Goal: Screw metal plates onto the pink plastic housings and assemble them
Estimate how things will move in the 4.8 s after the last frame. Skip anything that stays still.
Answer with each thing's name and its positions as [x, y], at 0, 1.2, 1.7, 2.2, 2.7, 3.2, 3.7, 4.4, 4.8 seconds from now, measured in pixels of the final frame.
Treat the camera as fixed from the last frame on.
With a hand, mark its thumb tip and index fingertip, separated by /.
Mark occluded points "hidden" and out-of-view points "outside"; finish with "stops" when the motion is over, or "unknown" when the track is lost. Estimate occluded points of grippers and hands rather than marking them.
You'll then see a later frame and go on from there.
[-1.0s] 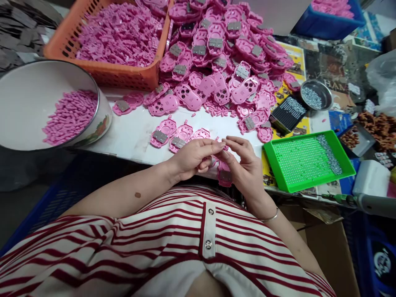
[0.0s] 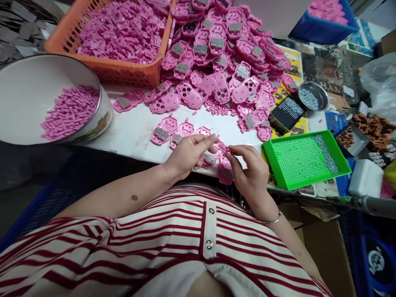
small pink plastic pin: [227, 150] [220, 144] [216, 143] [215, 143] [217, 143] [216, 143] hidden hidden hidden
left hand: [221, 134]/[219, 147] [220, 147]/[225, 146] [205, 164]/[211, 157] [201, 162]/[211, 156] [201, 163]/[211, 156] [208, 159]/[215, 149] [208, 132]/[210, 128] [202, 133]/[199, 139] [201, 128]/[197, 137]
right hand: [228, 154]/[225, 148] [224, 146]/[220, 141] [218, 144]/[216, 141] [218, 146]/[215, 142] [220, 145]/[218, 143] [220, 148]/[218, 139] [202, 145]/[200, 144] [202, 140]/[204, 138] [205, 140]/[199, 126]

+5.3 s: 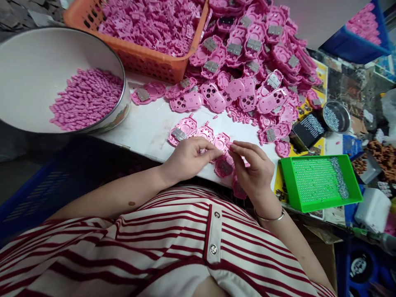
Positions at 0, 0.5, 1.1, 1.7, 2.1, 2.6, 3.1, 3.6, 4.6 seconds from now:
small pink plastic pin: [230, 147] [226, 136] [249, 133] hidden hidden hidden hidden hidden hidden
left hand: [224, 149]/[219, 154] [212, 161]/[217, 153] stops
right hand: [232, 154]/[229, 147] [227, 139]/[223, 135] [248, 137]/[247, 134] [216, 111]/[220, 113] [220, 121]/[221, 123] [222, 129]/[229, 134] [223, 127]/[226, 134] [220, 125]/[225, 133] [246, 139]/[243, 138]

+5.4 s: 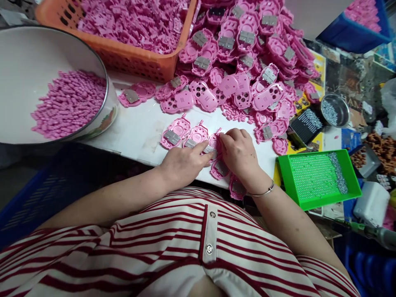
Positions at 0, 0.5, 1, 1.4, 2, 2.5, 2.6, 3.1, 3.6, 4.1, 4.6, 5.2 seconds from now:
small pink plastic pin: hidden hidden hidden [201, 142] [198, 138] [202, 137] [201, 135] [205, 140] [217, 129] [201, 127] [202, 127] hidden
left hand: [207, 159]/[212, 153] [215, 143]/[216, 129] [203, 130]/[209, 128] [200, 132]/[200, 138] [201, 128]/[195, 138] [204, 131]/[205, 134] [202, 131]/[203, 133] [205, 133]/[203, 145] [192, 153]/[207, 142] [189, 154]/[201, 142] stops
right hand: [223, 141]/[219, 140] [219, 143]/[218, 128] [203, 143]/[202, 133] [200, 145]/[205, 129] [197, 144]/[205, 134] [204, 145]/[200, 138] [206, 144]/[197, 135] [211, 146]/[203, 133] [220, 132]/[216, 129] [204, 128]/[200, 126] [205, 129]/[202, 127] [204, 135]/[203, 133]

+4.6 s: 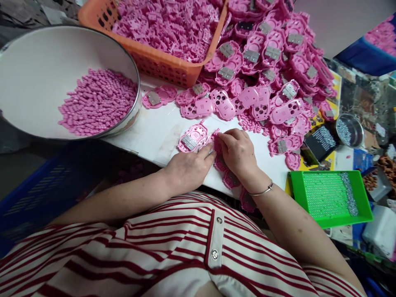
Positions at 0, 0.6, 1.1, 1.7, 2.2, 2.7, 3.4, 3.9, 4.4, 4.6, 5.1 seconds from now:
left hand: [203, 162]/[215, 151] [205, 161]/[214, 153] [203, 162]/[215, 151] [204, 161]/[214, 152] [205, 161]/[217, 152] [186, 110]/[211, 120] [201, 130]/[207, 138] [203, 129]/[202, 136] [196, 131]/[196, 127] [201, 148]/[201, 136] [199, 148]/[200, 141]
right hand: [220, 138]/[217, 136] [219, 145]/[218, 142] [222, 144]/[218, 142] [220, 142]/[218, 143] [221, 144]/[218, 140] [202, 148]/[199, 138] [206, 144]/[202, 133] [204, 147]/[198, 140] [214, 133]/[211, 130] [210, 128]/[207, 126] [208, 129]/[206, 133]

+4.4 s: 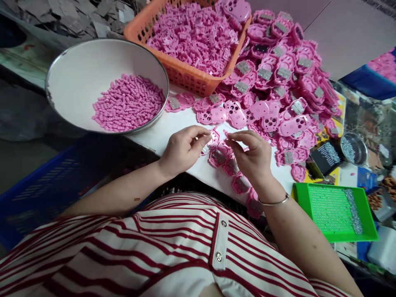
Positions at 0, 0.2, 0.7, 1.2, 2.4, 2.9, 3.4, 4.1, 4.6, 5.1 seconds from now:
pink housing with metal plate: [241, 182] [241, 182] [241, 182] [241, 182] [241, 182] [242, 179] [260, 189] stops
left hand: [212, 137]/[211, 134] [213, 153]/[213, 142] [210, 153]/[211, 146] [208, 151]/[209, 147] [220, 161]/[224, 149] [246, 222]/[251, 192] [260, 227]/[269, 203] [272, 234]/[276, 207] [270, 231]/[277, 208] [269, 233]/[277, 211]
right hand: [227, 141]/[224, 137] [222, 135]/[218, 134] [219, 136]/[217, 140] [215, 139]/[213, 141] unknown

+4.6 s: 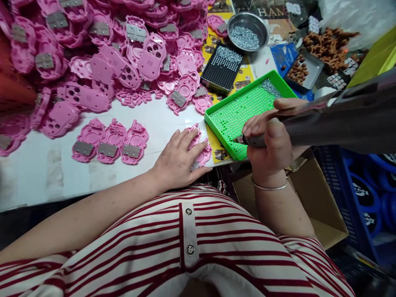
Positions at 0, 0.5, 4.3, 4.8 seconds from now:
electric screwdriver: [328, 124] [317, 121] hidden hidden
right hand: [265, 125]/[272, 103] [254, 119]/[260, 103] unknown

